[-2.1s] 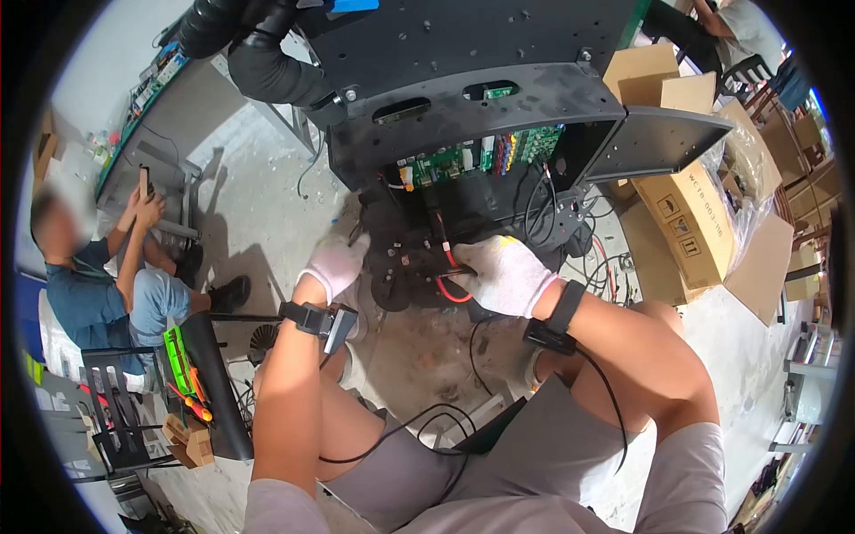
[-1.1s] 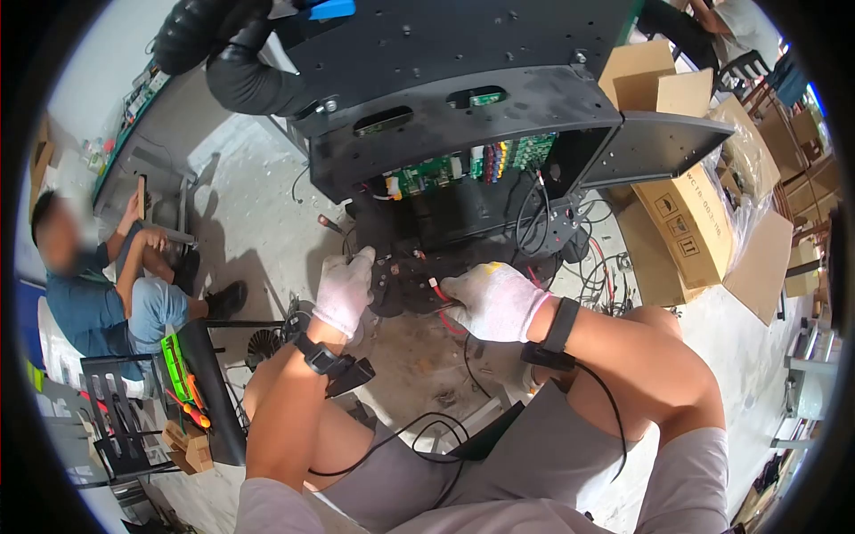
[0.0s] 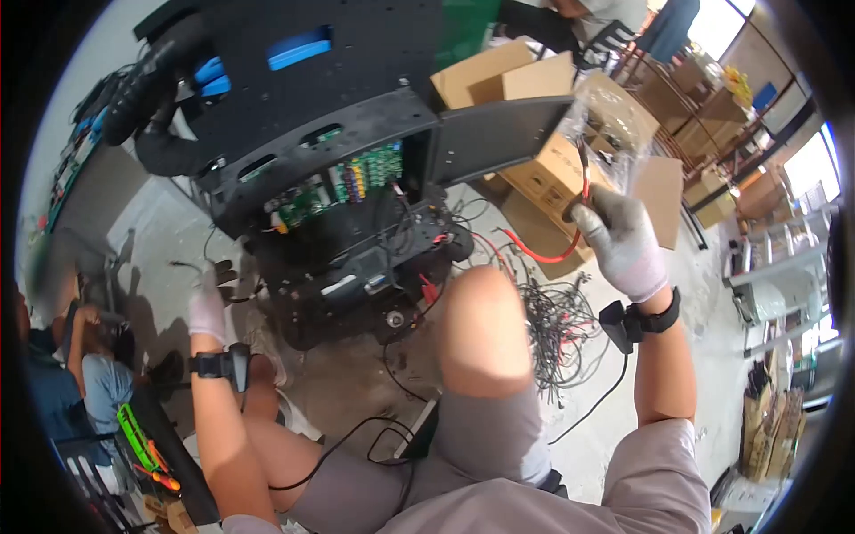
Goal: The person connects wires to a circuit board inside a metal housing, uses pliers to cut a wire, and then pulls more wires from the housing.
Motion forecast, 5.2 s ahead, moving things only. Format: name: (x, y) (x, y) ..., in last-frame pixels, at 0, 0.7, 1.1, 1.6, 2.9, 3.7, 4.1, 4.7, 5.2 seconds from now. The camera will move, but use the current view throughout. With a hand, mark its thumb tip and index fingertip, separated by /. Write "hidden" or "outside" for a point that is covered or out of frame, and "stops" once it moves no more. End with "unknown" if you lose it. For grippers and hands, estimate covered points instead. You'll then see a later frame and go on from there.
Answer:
short black wire with connector: (194, 267) (194, 264) (199, 265) (207, 249) (202, 251) (204, 290) hidden hidden hidden
left hand: (206, 262)/(225, 264) (210, 258)/(228, 260) (214, 260)/(232, 269) (236, 264)/(227, 252) (219, 248)/(217, 259) (218, 293)/(220, 294) (196, 326)/(201, 334) (158, 481)/(158, 489) (153, 494)/(150, 493)
right hand: (575, 217)/(573, 217) (423, 351)/(424, 338) (271, 386)/(273, 377) (260, 348)/(263, 350) (268, 344)/(268, 339) (326, 299)/(322, 312) (335, 323)/(335, 333) (349, 353)/(346, 351) (349, 321)/(352, 317)

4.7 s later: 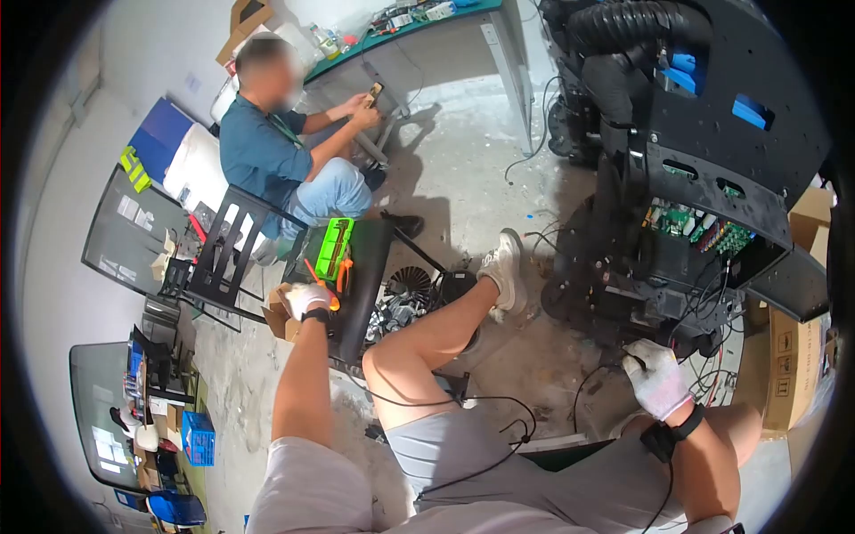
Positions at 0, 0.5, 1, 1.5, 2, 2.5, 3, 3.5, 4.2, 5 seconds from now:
teal-handled cutting pliers: hidden hidden hidden hidden (436, 237) (641, 316) (624, 321) (606, 305) (598, 307) (630, 354)
left hand: (318, 288)/(309, 292) (299, 291)/(296, 288) (286, 273)/(280, 265) (269, 244)/(266, 242) (406, 250)/(397, 249) (612, 327)/(607, 325) (580, 251)/(572, 239) (592, 248)/(584, 247) (570, 220)/(568, 225) (624, 335)/(614, 330)
right hand: (631, 359)/(629, 355) (647, 336)/(646, 334) (696, 282)/(686, 285) (679, 284)/(683, 274) (673, 284)/(678, 275) (657, 311)/(623, 317) (628, 311)/(607, 324) (615, 286)/(596, 296) (606, 296)/(587, 310) (630, 375)/(629, 380)

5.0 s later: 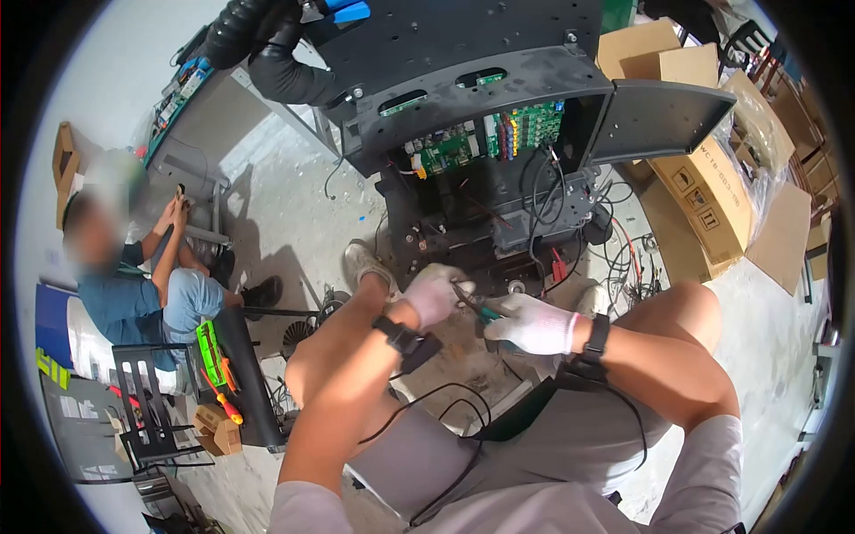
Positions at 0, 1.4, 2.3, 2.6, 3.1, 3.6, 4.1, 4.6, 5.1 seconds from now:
left hand: (473, 290)/(464, 288) (198, 369)/(207, 371) (214, 385)/(216, 396) (227, 329)/(237, 333) (394, 177)/(420, 185) (466, 208)/(467, 214) (450, 271)/(451, 274) (502, 333)/(492, 330) (506, 325)/(508, 322)
right hand: (491, 332)/(500, 333) (508, 314)/(506, 325) (491, 323)/(509, 318) (487, 266)/(502, 256) (497, 227)/(497, 216) (488, 231)/(487, 225) (486, 221)/(494, 219) (578, 214)/(582, 216) (602, 217)/(610, 220)

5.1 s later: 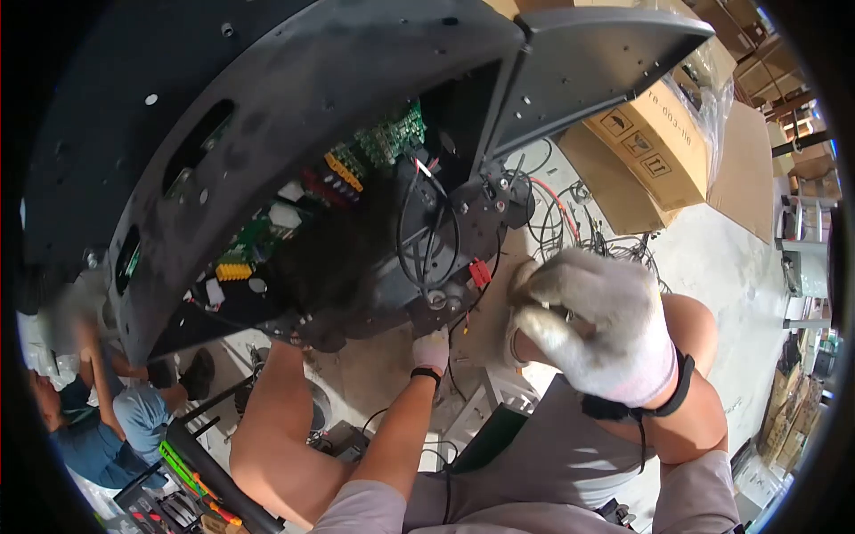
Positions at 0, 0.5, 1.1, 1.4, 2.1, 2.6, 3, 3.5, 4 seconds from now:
red and yellow screwdriver: (222, 511) (222, 511) (222, 511) (222, 511) (222, 511) (222, 511) (222, 511) (201, 504) (205, 511)
left hand: (440, 337)/(440, 331) (440, 330)/(441, 328) (445, 328)/(442, 325) (451, 333)/(447, 332) (282, 441)/(283, 443) (214, 514)/(221, 520) (200, 514)/(203, 518) (206, 497)/(208, 497) (211, 494)/(211, 499)
right hand: (526, 314)/(540, 304) (479, 341)/(489, 323) (470, 356)/(480, 334) (470, 349)/(478, 329) (434, 456)/(438, 444) (421, 447)/(416, 430) (436, 426)/(436, 408) (436, 419)/(439, 399) (433, 416)/(435, 396)

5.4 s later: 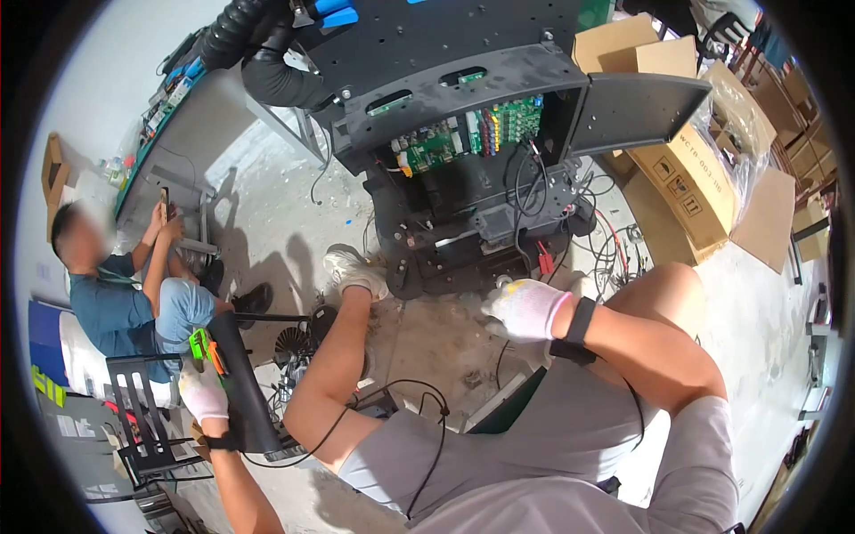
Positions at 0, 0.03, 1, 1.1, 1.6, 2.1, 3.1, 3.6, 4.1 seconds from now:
red and yellow screwdriver: hidden hidden (224, 414) (224, 414) (224, 414) (224, 414) (224, 414) (218, 409) (210, 398)
left hand: (205, 360)/(199, 362) (212, 355)/(207, 357) (425, 210)/(430, 220) (424, 204)/(428, 218) (422, 203)/(424, 218) (422, 201)/(426, 219) (206, 403)/(213, 409) (234, 406)/(237, 412) (227, 396)/(220, 399)
right hand: (495, 326)/(497, 312) (488, 328)/(490, 315) (441, 224)/(446, 224) (438, 221)/(442, 222) (427, 215)/(431, 220) (429, 212)/(434, 218) (424, 303)/(433, 295) (443, 302)/(451, 298) (450, 299)/(459, 291)

